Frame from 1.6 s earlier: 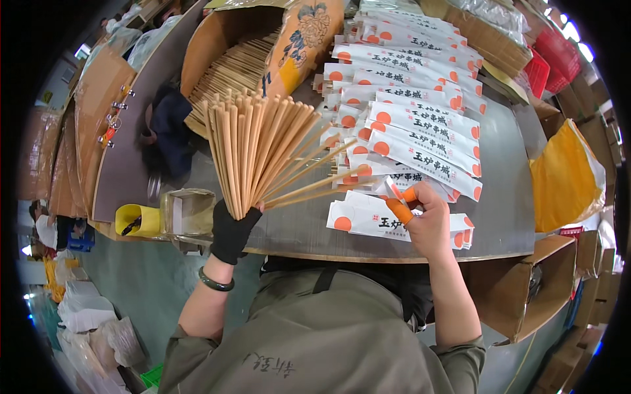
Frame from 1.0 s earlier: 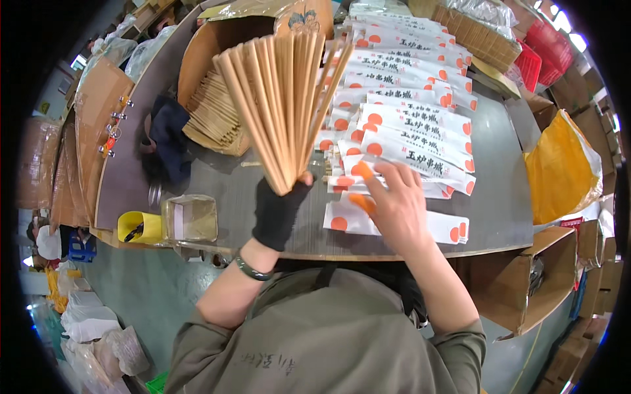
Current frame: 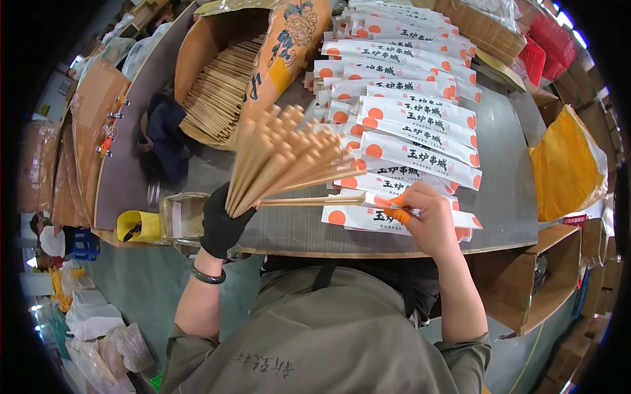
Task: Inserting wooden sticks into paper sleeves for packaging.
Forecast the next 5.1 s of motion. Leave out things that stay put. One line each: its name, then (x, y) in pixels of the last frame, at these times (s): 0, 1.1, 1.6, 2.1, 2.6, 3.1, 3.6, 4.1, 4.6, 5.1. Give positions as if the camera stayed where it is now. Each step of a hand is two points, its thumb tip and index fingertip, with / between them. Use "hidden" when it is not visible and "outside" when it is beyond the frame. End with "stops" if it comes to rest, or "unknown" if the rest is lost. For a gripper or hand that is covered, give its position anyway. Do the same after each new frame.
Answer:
bundle of wooden chopsticks: (276, 163) (254, 138) (300, 145) (276, 126) (263, 141) (277, 105) (258, 132) (268, 144) (266, 153) (276, 126)
white printed paper sleeve: (422, 211) (417, 168) stops
white printed paper sleeve: hidden (388, 205) (402, 202) (397, 181) (397, 181) (397, 181) hidden hidden hidden hidden
white printed paper sleeve: hidden hidden hidden (403, 221) (405, 193) (394, 196) (392, 184) stops
white printed paper sleeve: hidden hidden hidden hidden hidden hidden (404, 228) (412, 204) (386, 220) (366, 208)
left hand: (255, 203)/(244, 186) (265, 197)/(257, 186) (285, 200)/(280, 185) (293, 183)/(292, 180) (271, 207)/(268, 197) (309, 179)/(307, 172) (279, 188)/(275, 181) (263, 206)/(256, 190) (261, 214)/(255, 198) (279, 202)/(280, 191)
right hand: (389, 212)/(400, 209) (376, 213)/(387, 211) (364, 212)/(364, 200) (371, 234)/(364, 220) (393, 200)/(406, 202) (347, 212)/(343, 193) (373, 230)/(371, 220) (389, 204)/(407, 207) (374, 219)/(381, 214) (345, 220)/(346, 213)

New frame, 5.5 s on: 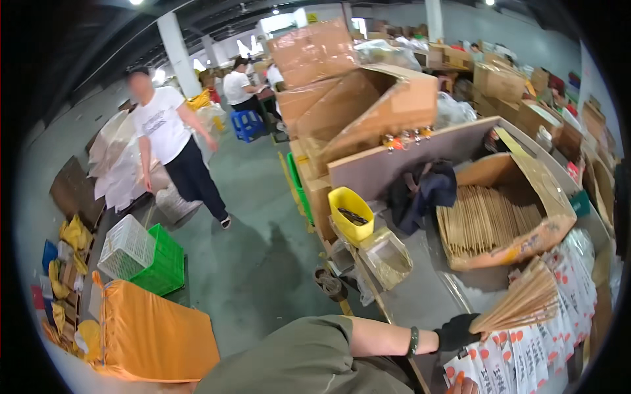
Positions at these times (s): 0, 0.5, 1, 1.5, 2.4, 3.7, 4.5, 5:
bundle of wooden chopsticks: (520, 303) (472, 276) (486, 293) (484, 286) (475, 302) (468, 295) (479, 285) (465, 299)
white printed paper sleeve: hidden (478, 376) (485, 382) (528, 366) stops
white printed paper sleeve: hidden hidden hidden outside outside (510, 376) stops
white printed paper sleeve: hidden hidden hidden hidden hidden (492, 390) (498, 375) (498, 375)
white printed paper sleeve: hidden hidden hidden hidden hidden hidden (465, 392) outside
left hand: (480, 336)/(482, 326) (439, 312)/(439, 304) (448, 333)/(456, 325) (448, 320)/(447, 314) (442, 319)/(445, 313) (437, 310)/(440, 300) (449, 315)/(449, 305) (431, 312)/(436, 300)
right hand: (449, 387)/(462, 374) (469, 376)/(473, 378) (456, 367)/(465, 363) (446, 390)/(453, 383) (468, 376)/(475, 374) (477, 380)/(483, 379) (454, 380)/(460, 378) (471, 382)/(477, 383)

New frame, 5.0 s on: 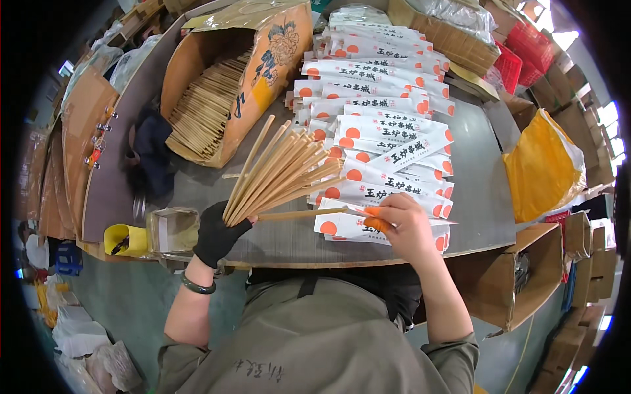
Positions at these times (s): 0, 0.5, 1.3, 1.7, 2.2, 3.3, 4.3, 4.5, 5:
bundle of wooden chopsticks: (268, 174) (270, 152) (262, 144) (263, 147) (247, 159) (263, 132) (271, 178) (253, 133) (265, 147)
white printed paper sleeve: (399, 216) (413, 209) (396, 201) (396, 201) hidden hidden hidden hidden hidden
white printed paper sleeve: hidden hidden (377, 225) (386, 229) (410, 216) (386, 186) stops
white printed paper sleeve: hidden hidden hidden hidden hidden (405, 234) (409, 214) (378, 217) (401, 166)
left hand: (253, 221)/(247, 207) (263, 211)/(257, 199) (262, 186)/(262, 187) (266, 200)/(262, 201) (246, 210)/(239, 204) (260, 176)/(259, 177) (252, 220)/(247, 207) (288, 193)/(300, 190) (278, 197)/(275, 192)
right hand: (369, 223)/(377, 217) (386, 209)/(399, 208) (337, 238)/(338, 229) (348, 238)/(350, 231) (376, 215)/(384, 211) (333, 239)/(333, 229) (367, 221)/(370, 214) (338, 221)/(332, 210) (354, 240)/(352, 227)

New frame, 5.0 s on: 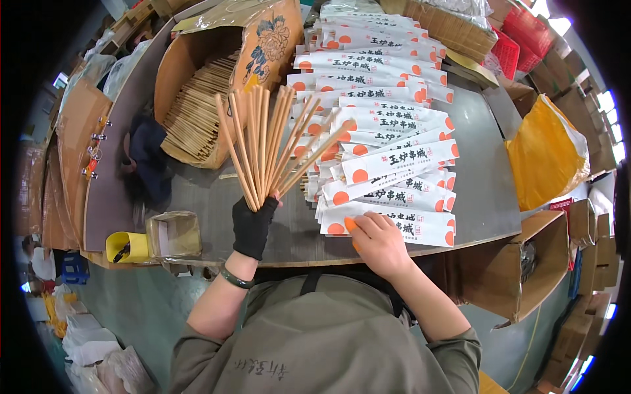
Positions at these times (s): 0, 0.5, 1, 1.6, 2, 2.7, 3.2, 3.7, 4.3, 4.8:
bundle of wooden chopsticks: (259, 146) (245, 164) (256, 141) (292, 154) (242, 171) (242, 168) (264, 166) (262, 181) (276, 141) (253, 154)
pile of sleeved chopsticks: (373, 97) (373, 97) (373, 97) (373, 97) (368, 75) (369, 90) stops
white printed paper sleeve: (389, 227) (386, 207) (373, 208) (400, 171) (379, 102) (380, 139) stops
white printed paper sleeve: hidden hidden hidden hidden (388, 228) (388, 228) (391, 231) (402, 208) (371, 221) (383, 196)
left hand: (275, 196)/(273, 191) (252, 213)/(245, 203) (291, 203)/(294, 190) (296, 214)/(297, 213) (259, 218)/(258, 218) (256, 211)/(253, 211) (270, 216)/(267, 208) (258, 232)/(254, 222) (294, 205)/(297, 202) (267, 203)/(266, 202)
right hand: (355, 236)/(352, 223) (371, 215)/(379, 215) (334, 222)/(331, 210) (365, 239)/(354, 200) (387, 125)/(369, 101) (366, 190)/(362, 170) (360, 241)/(359, 235) (367, 209)/(379, 210) (329, 229)/(330, 222) (357, 246)/(353, 237)

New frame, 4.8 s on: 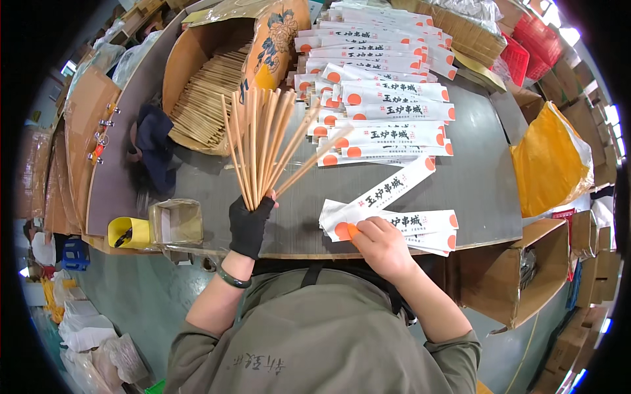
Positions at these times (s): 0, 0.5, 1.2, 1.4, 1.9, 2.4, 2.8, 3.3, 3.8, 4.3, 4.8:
bundle of wooden chopsticks: (258, 146) (254, 164) (285, 148) (277, 130) (259, 157) (262, 162) (262, 157) (283, 130) (271, 153) (270, 174) (276, 162)
white printed paper sleeve: (392, 223) (383, 226) (380, 221) (371, 183) (373, 177) stops
white printed paper sleeve: hidden hidden hidden hidden (388, 223) (396, 207) (412, 209) (388, 173) (393, 165) stops
white printed paper sleeve: hidden hidden hidden hidden hidden hidden hidden hidden (391, 233) (405, 210) (414, 208)
left hand: (271, 195)/(269, 194) (259, 212)/(257, 210) (284, 209)/(287, 202) (293, 190)/(294, 188) (264, 208)/(263, 209) (256, 210)/(250, 205) (258, 209)/(254, 206) (294, 191)/(300, 187) (269, 199)/(267, 196) (255, 216)/(251, 207) (257, 211)/(256, 207)
right hand: (357, 242)/(354, 232) (356, 227)/(361, 222) (334, 232)/(333, 224) (341, 226)/(340, 200) (365, 225)/(369, 222) (365, 217)/(371, 211) (379, 211)/(395, 210) (347, 205)/(349, 189) (359, 235)/(362, 229) (376, 219)/(382, 213) (382, 209)/(398, 207)

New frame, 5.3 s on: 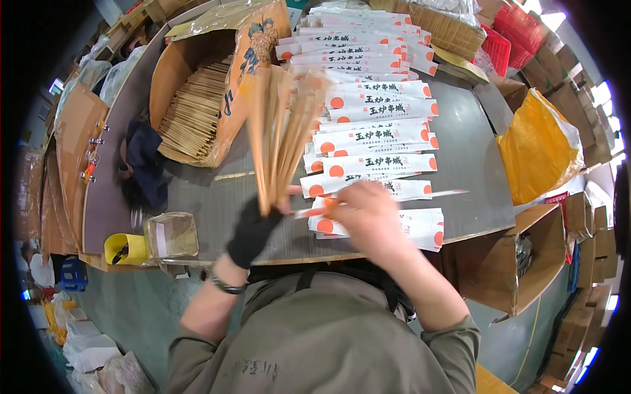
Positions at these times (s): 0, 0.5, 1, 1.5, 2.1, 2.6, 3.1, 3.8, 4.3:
bundle of wooden chopsticks: (281, 138) (258, 152) (260, 179) (237, 149) (252, 128) (245, 157) (251, 180) (273, 147) (259, 177)
white printed paper sleeve: (380, 202) (378, 177) (378, 177) (378, 177) (378, 177) hidden hidden hidden hidden
white printed paper sleeve: hidden (379, 232) (392, 210) (406, 186) (365, 186) (376, 172) (376, 172) hidden hidden
white printed paper sleeve: hidden hidden hidden hidden hidden (378, 230) (389, 206) (370, 179) (370, 179)
white printed paper sleeve: hidden hidden hidden hidden hidden hidden hidden (375, 226) (373, 210)
left hand: (286, 207)/(288, 197) (259, 201)/(260, 203) (246, 225)/(244, 222) (256, 197)/(260, 200) (281, 178)/(288, 178) (253, 202)/(253, 200) (243, 222)/(242, 221) (269, 193)/(270, 192) (255, 221)/(253, 219)
right hand: (337, 220)/(331, 213) (347, 244)/(341, 231) (360, 216)/(371, 213) (368, 181)/(372, 177) (320, 199)/(312, 186) (351, 242)/(347, 232) (361, 210)/(371, 207) (344, 243)/(339, 226) (360, 215)/(369, 214)

